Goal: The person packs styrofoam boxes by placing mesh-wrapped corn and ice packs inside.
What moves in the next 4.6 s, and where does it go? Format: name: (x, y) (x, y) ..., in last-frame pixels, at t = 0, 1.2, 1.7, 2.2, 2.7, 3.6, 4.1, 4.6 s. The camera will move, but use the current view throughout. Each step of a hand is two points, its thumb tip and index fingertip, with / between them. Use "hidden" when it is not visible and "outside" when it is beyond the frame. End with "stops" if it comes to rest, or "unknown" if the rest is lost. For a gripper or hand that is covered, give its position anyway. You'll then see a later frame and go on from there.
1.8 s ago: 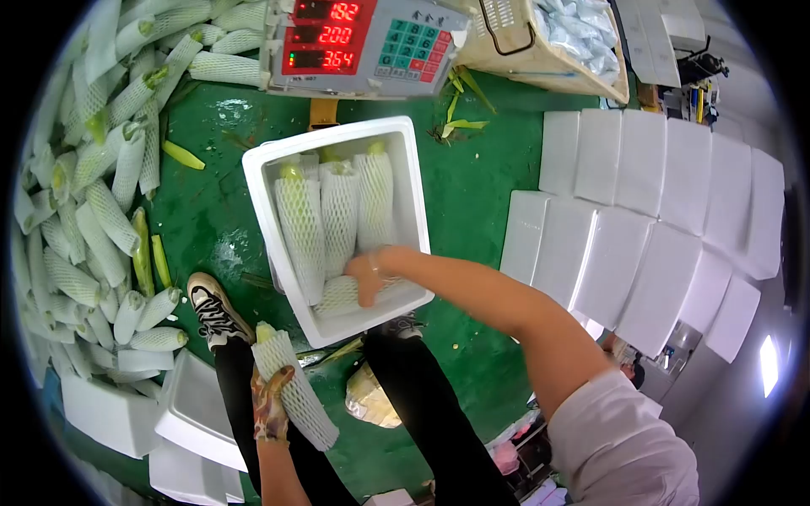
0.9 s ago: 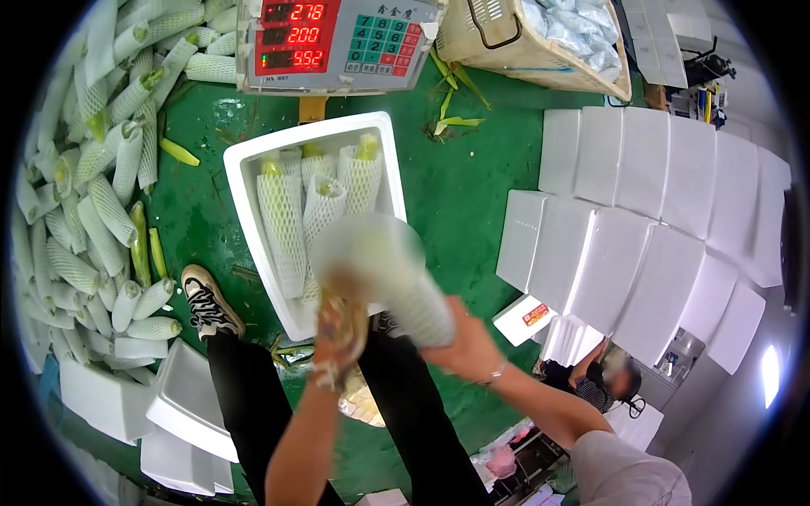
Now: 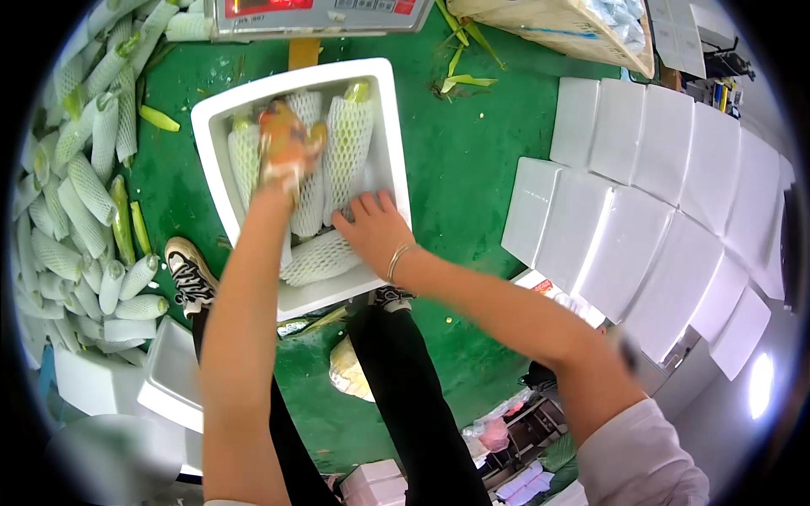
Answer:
white styrofoam box: (304, 187) (304, 187) (304, 187) (304, 187) (304, 187) (700, 403) (733, 337) (733, 327)
mesh-wrapped corn: (306, 171) (299, 148) (299, 148) (299, 148) (299, 148) hidden hidden hidden
white ice pack: hidden outside outside (316, 205) (323, 206) (720, 321) stops
left hand: (311, 130)/(293, 113) (348, 310)/(333, 299) (433, 321)/(426, 319) (354, 338)/(352, 333) (247, 281)/(224, 262) (665, 448)/(666, 440) (703, 349)/(703, 337) (612, 382)/(600, 382)
right hand: (359, 232)/(341, 212) outside outside (327, 205)/(297, 172) (291, 171)/(308, 132) (707, 423)/(707, 416) (731, 380)/(748, 367) (704, 379)/(715, 375)

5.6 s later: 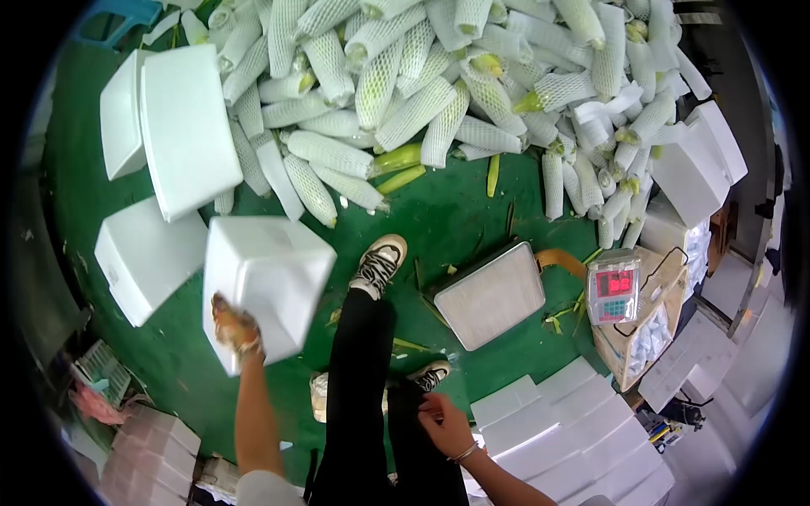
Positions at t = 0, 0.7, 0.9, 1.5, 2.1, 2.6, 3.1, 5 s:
white styrofoam box: (266, 288) (513, 317) (507, 312) (515, 312) stops
white foam mesh sleeve: (278, 177) (278, 177) (273, 180) (399, 229) (422, 179) (427, 204) (429, 208) hidden
left hand: (238, 317)/(221, 303) (325, 207)/(308, 208) (270, 171)/(265, 174) (401, 195)/(400, 195) (401, 154)/(400, 136) (412, 170)/(420, 167) (404, 182)/(406, 177) (342, 210)/(342, 197)
right hand: (418, 416)/(429, 395) (530, 353)/(529, 352) (524, 342)/(545, 336) (409, 205)/(413, 200) (440, 162)/(448, 158) (450, 187)/(451, 184) (456, 197)/(452, 193) (370, 199)/(370, 186)

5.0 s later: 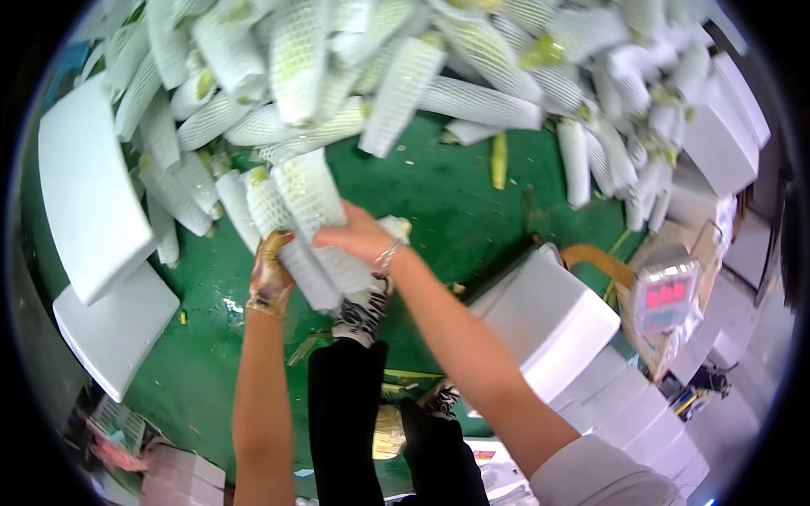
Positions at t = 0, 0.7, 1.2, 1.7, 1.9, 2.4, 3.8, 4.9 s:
white styrofoam box: (551, 323) (551, 323) (557, 337) (524, 331) (525, 341) stops
bunch of mesh-wrapped corn: (310, 230) (481, 398) (579, 340) (568, 339) stops
mesh-wrapped corn: hidden (346, 242) (346, 242) (346, 242) (342, 237) (297, 244) (291, 232) (291, 232)
mesh-wrapped corn: hidden hidden hidden hidden hidden (391, 11) (368, 328) (272, 340)
mesh-wrapped corn: hidden hidden hidden hidden hidden hidden (410, 194) (356, 315)
white foam mesh sleeve: hidden hidden hidden (646, 49) (646, 49) hidden (459, 186) (450, 169)
mesh-wrapped corn: hidden hidden hidden hidden hidden hidden (511, 51) (492, 40)
left hand: (292, 248)/(289, 228) (440, 428)/(434, 383) (572, 338)/(569, 313) (405, 367)/(397, 342) (380, 271)/(374, 229) (303, 231)/(275, 214) (347, 320)/(357, 296) (245, 305)/(289, 272)
right hand: (320, 233)/(322, 207) (511, 420)/(518, 378) (572, 370)/(596, 355) (560, 377)/(563, 380) (569, 367)/(598, 351) (363, 13)/(386, 32) (390, 269)/(417, 225) outside

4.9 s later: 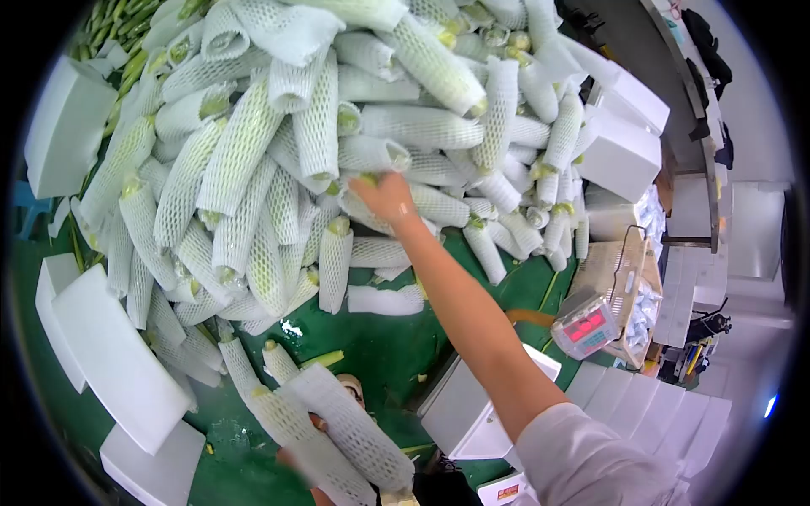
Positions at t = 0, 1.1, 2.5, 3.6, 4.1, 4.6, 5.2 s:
mesh-wrapped corn: (310, 449) (465, 451) hidden hidden hidden hidden hidden
mesh-wrapped corn: (352, 424) (486, 448) hidden hidden hidden hidden hidden
mesh-wrapped corn: (386, 213) (499, 450) (518, 376) hidden hidden hidden hidden
mesh-wrapped corn: hidden hidden hidden (333, 293) (257, 334) (293, 347) (320, 340)
small mesh-wrapped corn: hidden hidden hidden (192, 375) (192, 362) (194, 372) (202, 418)
left hand: (291, 435)/(305, 410) (467, 447)/(463, 427) (469, 453)/(468, 440) (275, 439)/(278, 429) (219, 365)/(209, 369) (214, 376)/(222, 375) (282, 419)/(281, 397)
right hand: (354, 185)/(381, 167) (513, 458)/(514, 442) (513, 387)/(533, 371) (374, 440)/(368, 420) (268, 364)/(278, 340) (275, 370)/(264, 337) (172, 328)/(151, 319)

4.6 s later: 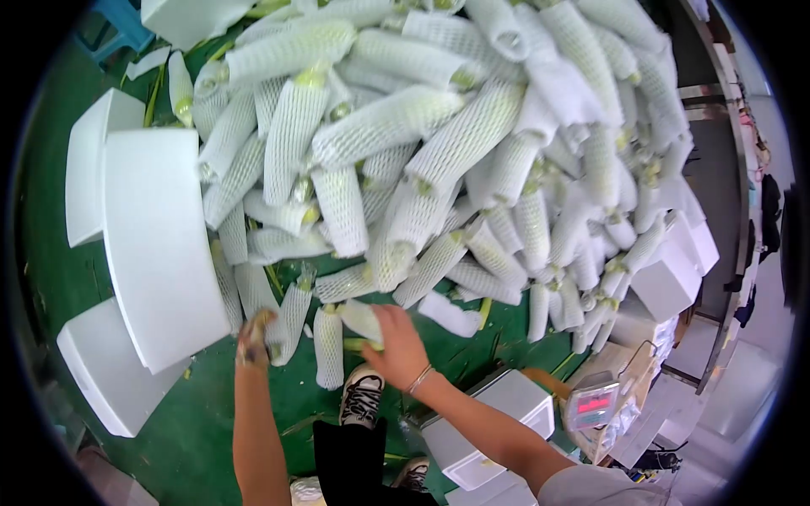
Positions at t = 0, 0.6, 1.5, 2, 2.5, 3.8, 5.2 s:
mesh-wrapped corn: (362, 321) (378, 324) stops
small mesh-wrapped corn: (259, 304) (239, 355) (218, 421) (218, 421) (218, 421) (218, 421) hidden
mesh-wrapped corn: hidden (379, 239) (385, 424) (396, 436) (436, 459) (459, 481) (471, 455)
mesh-wrapped corn: hidden (396, 36) (384, 50) (526, 446) outside (479, 457) hidden
left hand: (267, 314)/(271, 317) (356, 392)/(355, 368) (368, 424)/(380, 413) (389, 433)/(405, 429) (481, 468)/(481, 463) (476, 499)/(473, 485) (482, 464)/(476, 473)
right hand: (369, 340)/(378, 305) (317, 256)/(289, 232) (402, 84)/(440, 52) (512, 499)/(494, 458) outside outside/(528, 492) (495, 489)/(509, 477)

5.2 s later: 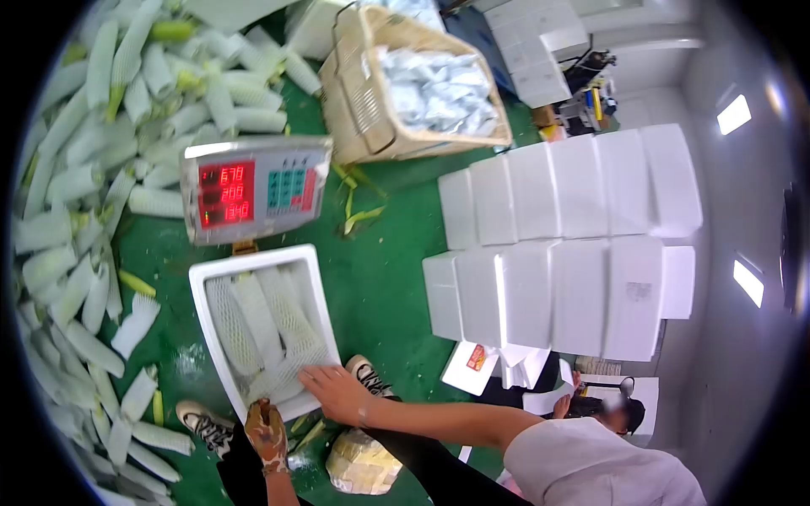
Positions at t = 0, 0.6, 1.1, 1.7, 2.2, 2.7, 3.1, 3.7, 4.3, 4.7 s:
beige plastic basket of ice packs: (418, 89) (418, 89) (412, 99) (418, 108) (417, 104) (405, 105) (409, 99) (415, 92) (391, 109) (483, 56)
white ice pack: hidden hidden hidden (477, 102) (477, 102) (477, 102) (477, 102) (477, 102) (454, 141) (484, 142)
left hand: (249, 408)/(262, 418) (301, 416)/(298, 410) (388, 90)/(375, 87) (335, 83)/(334, 80) (346, 57)/(342, 46) (266, 88)/(258, 81) (302, 41)/(295, 32) (317, 24)/(308, 21) (313, 39)/(313, 16) (498, 98)/(487, 83)
right hand: (322, 396)/(306, 375) (427, 114)/(432, 118) (416, 139)/(411, 130) (411, 142)/(411, 141) (492, 142)/(490, 150) (481, 128)/(477, 137) (456, 154)/(455, 161) (457, 150)/(453, 154) (471, 140)/(467, 118) (503, 119)/(486, 115)

